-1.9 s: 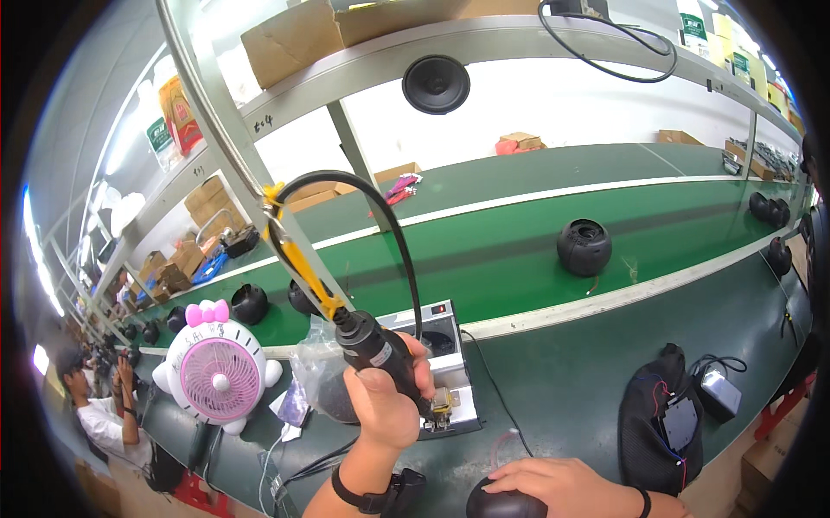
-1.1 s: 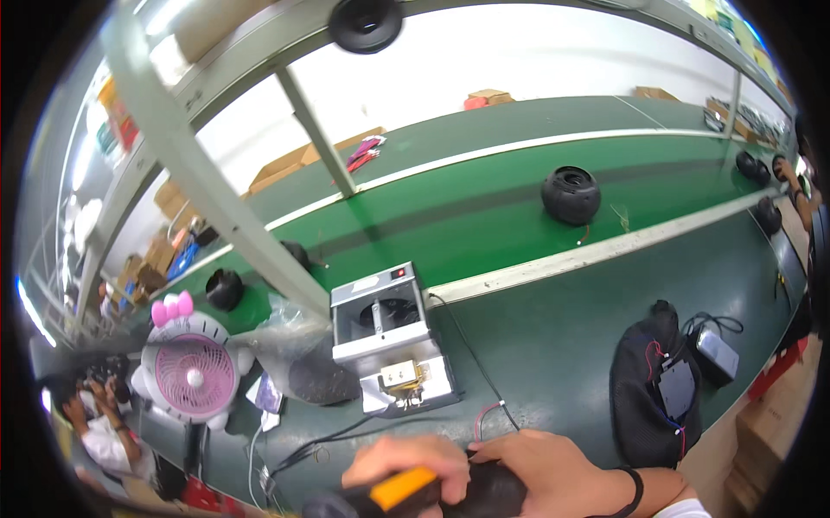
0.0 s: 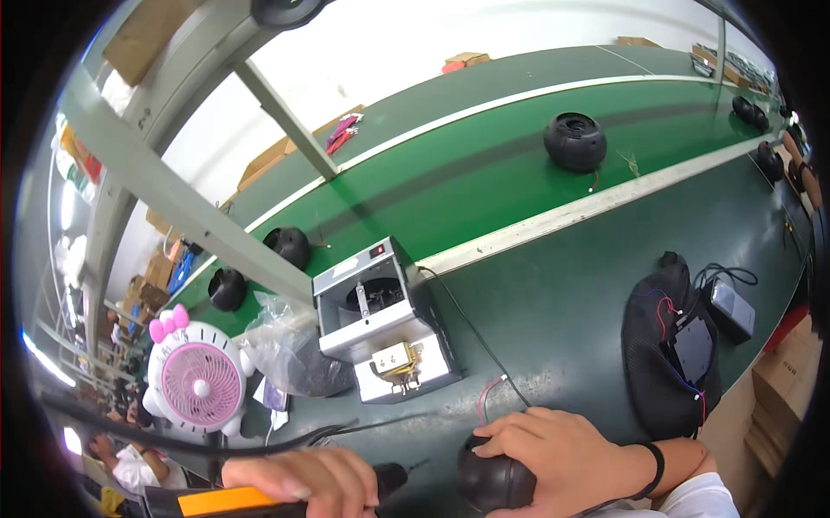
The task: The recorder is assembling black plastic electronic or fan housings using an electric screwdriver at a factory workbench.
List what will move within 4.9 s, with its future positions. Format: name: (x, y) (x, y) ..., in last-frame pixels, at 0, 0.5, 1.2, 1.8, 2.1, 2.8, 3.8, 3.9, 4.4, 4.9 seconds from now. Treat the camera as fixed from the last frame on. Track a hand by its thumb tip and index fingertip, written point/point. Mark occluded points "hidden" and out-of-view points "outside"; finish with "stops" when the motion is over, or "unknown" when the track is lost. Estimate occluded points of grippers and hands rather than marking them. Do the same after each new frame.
black and yellow electric screwdriver: (266, 499) (285, 377) (256, 423) (247, 479) (265, 504) outside (209, 386) stops
round black plastic housing: (495, 473) (490, 477) (479, 474) (445, 478) (450, 484) outside (479, 377) (493, 244) (481, 159) (518, 152)
left hand: outside/(281, 472) (222, 434)/(302, 336) (169, 471)/(257, 387) outside/(229, 460) outside/(301, 483) outside/(414, 480) (420, 500)/(410, 484) (422, 493)/(413, 475) (505, 410)/(486, 377) (494, 377)/(488, 372)
right hand: (500, 512)/(487, 452) (506, 506)/(502, 446) (471, 493)/(474, 435) (453, 481)/(454, 467) (463, 484)/(460, 441) (471, 493)/(464, 468) (546, 375)/(539, 283) (543, 275)/(536, 200) (501, 201)/(494, 162) (516, 213)/(532, 185)

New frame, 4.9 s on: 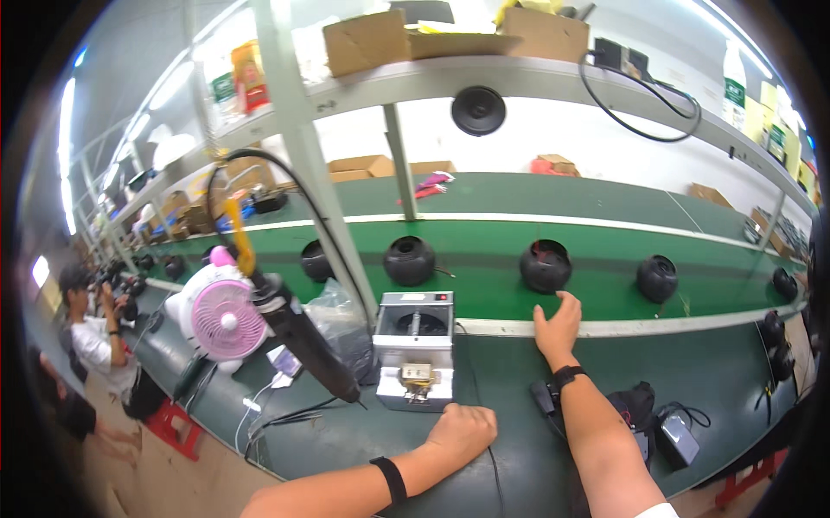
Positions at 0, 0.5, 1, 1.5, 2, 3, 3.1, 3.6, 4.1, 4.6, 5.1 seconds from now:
black and yellow electric screwdriver: (305, 339) (305, 339) (305, 339) (305, 339) (308, 323) (316, 291) (325, 292) (372, 333) (304, 382) (341, 429) (353, 407)
round black plastic housing: (318, 259) (318, 259) (318, 259) (353, 267) (364, 306) (423, 466) (428, 464) (433, 459) (432, 462) (429, 456) (425, 451)
left hand: (474, 421)/(472, 414) (453, 371)/(432, 349) (330, 450)/(320, 432) (363, 256)/(350, 231) (329, 241)/(306, 216) (345, 307)/(310, 275) (358, 293)/(331, 271) (340, 347)/(386, 327) (227, 377)/(331, 360) (275, 489)/(377, 407) (342, 440)/(404, 418)
right hand: (541, 309)/(562, 293) (540, 308)/(549, 300) (540, 318)/(548, 313) (521, 352)/(531, 356) (514, 354)/(526, 356) (411, 491)/(428, 439) (415, 488)/(432, 437) (421, 486)/(440, 433) (419, 482)/(436, 436) (415, 469)/(439, 431) (411, 449)/(432, 430)

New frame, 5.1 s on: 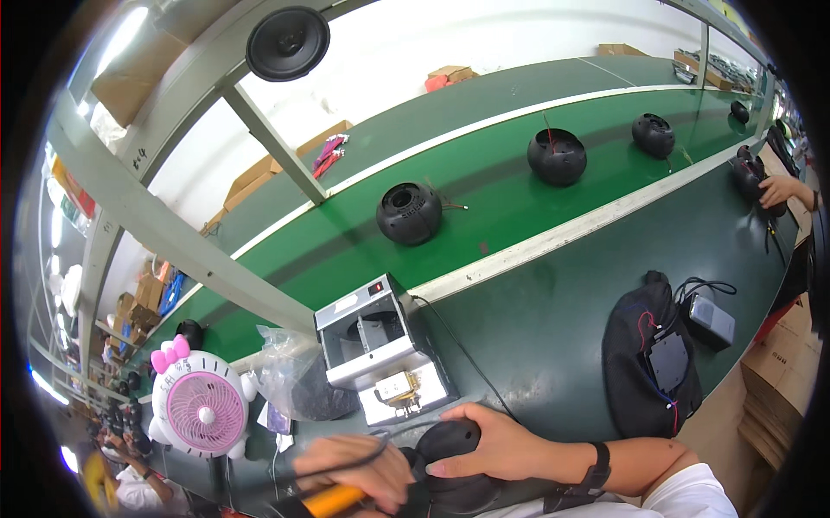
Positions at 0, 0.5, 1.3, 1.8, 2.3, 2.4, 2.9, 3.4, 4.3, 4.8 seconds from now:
black and yellow electric screwdriver: (335, 499) (296, 438) (407, 508) (315, 366) (280, 474) (283, 496) (393, 494) (286, 402) (350, 495) (405, 430)
round black plastic housing: (451, 456) (449, 468) (449, 454) outside (441, 497) (433, 504) (450, 496) (465, 495) (452, 492) hidden
left hand: outside/(396, 482) (225, 487)/(311, 392) outside/(441, 512) (255, 424)/(329, 347) outside/(302, 449) outside/(314, 469) outside/(417, 459) (219, 465)/(309, 377) outside/(382, 457) (427, 463)/(404, 402)
right hand: (434, 470)/(448, 424) (433, 492)/(447, 427) (440, 479)/(451, 432) (462, 511)/(440, 450) (479, 513)/(467, 430) outside/(458, 439) (461, 514)/(456, 448) outside/(454, 450) (483, 517)/(476, 436) (473, 502)/(468, 427)

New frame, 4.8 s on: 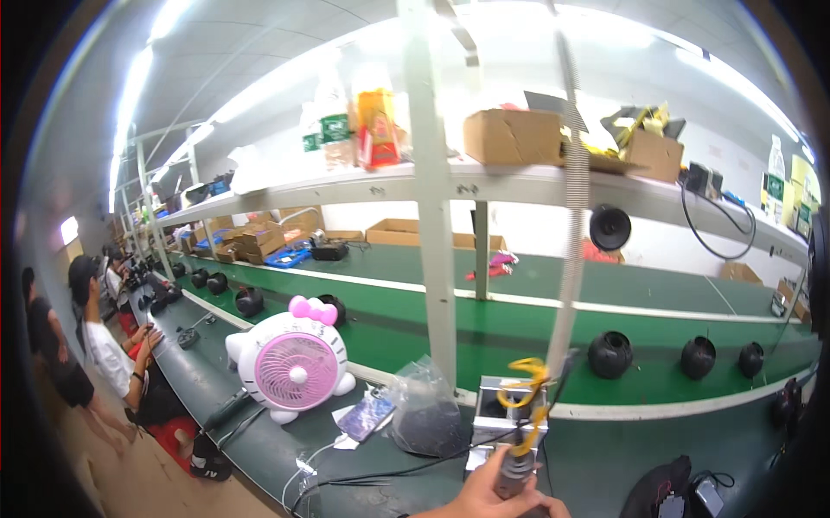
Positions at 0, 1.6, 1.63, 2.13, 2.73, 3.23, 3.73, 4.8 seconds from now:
black and yellow electric screwdriver: (515, 477) (498, 413) stops
left hand: (537, 495)/(532, 457) outside outside outside outside outside (173, 466)/(205, 472) (315, 444)/(376, 479)
right hand: outside/(536, 501) outside outside unknown

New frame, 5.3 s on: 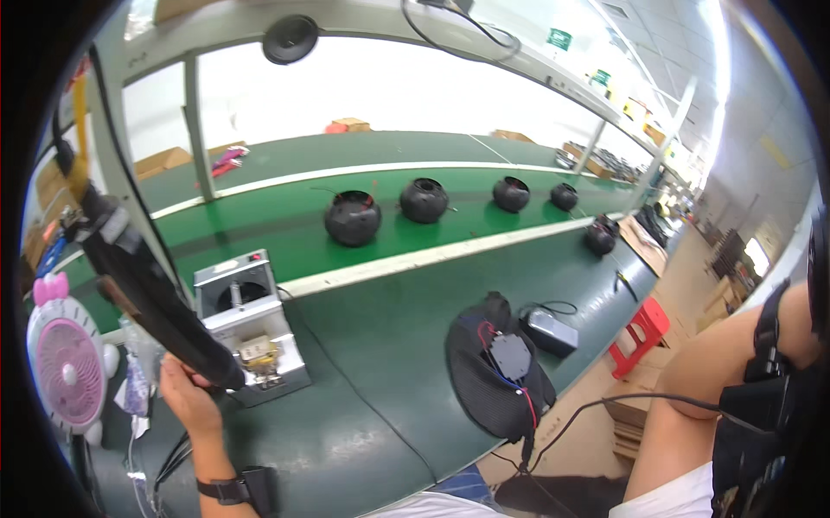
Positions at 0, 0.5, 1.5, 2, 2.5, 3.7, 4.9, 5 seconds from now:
left hand: (164, 357)/(189, 370) (202, 358)/(197, 368) (225, 357)/(208, 360) (232, 363)/(212, 362) (227, 367)/(203, 369) (251, 378)/(235, 371) stops

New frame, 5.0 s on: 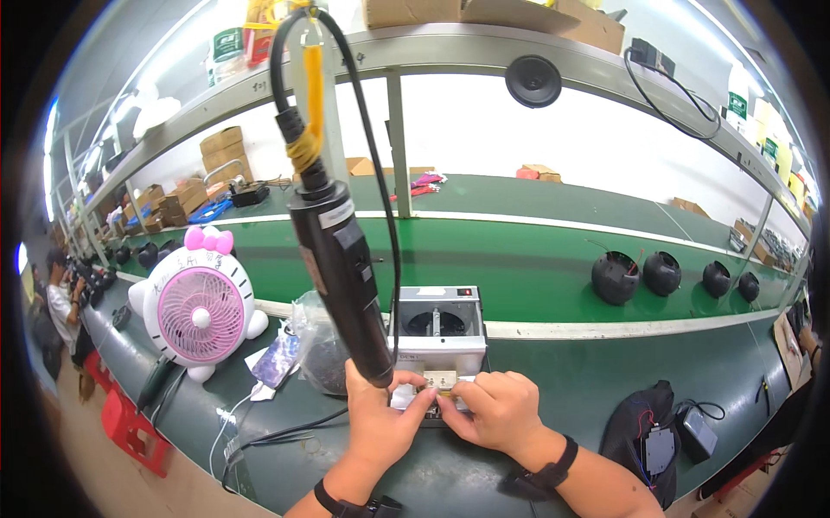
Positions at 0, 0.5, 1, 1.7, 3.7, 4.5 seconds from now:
left hand: (432, 396)/(416, 386) (431, 398)/(417, 382) (432, 399)/(417, 381) (427, 394)/(412, 383) (162, 288)/(142, 276) (263, 261)/(236, 263)
right hand: (447, 399)/(463, 400) (445, 404)/(469, 402) (455, 397)/(471, 385) (450, 408)/(465, 394) (519, 331)/(516, 354) (525, 356)/(514, 367)

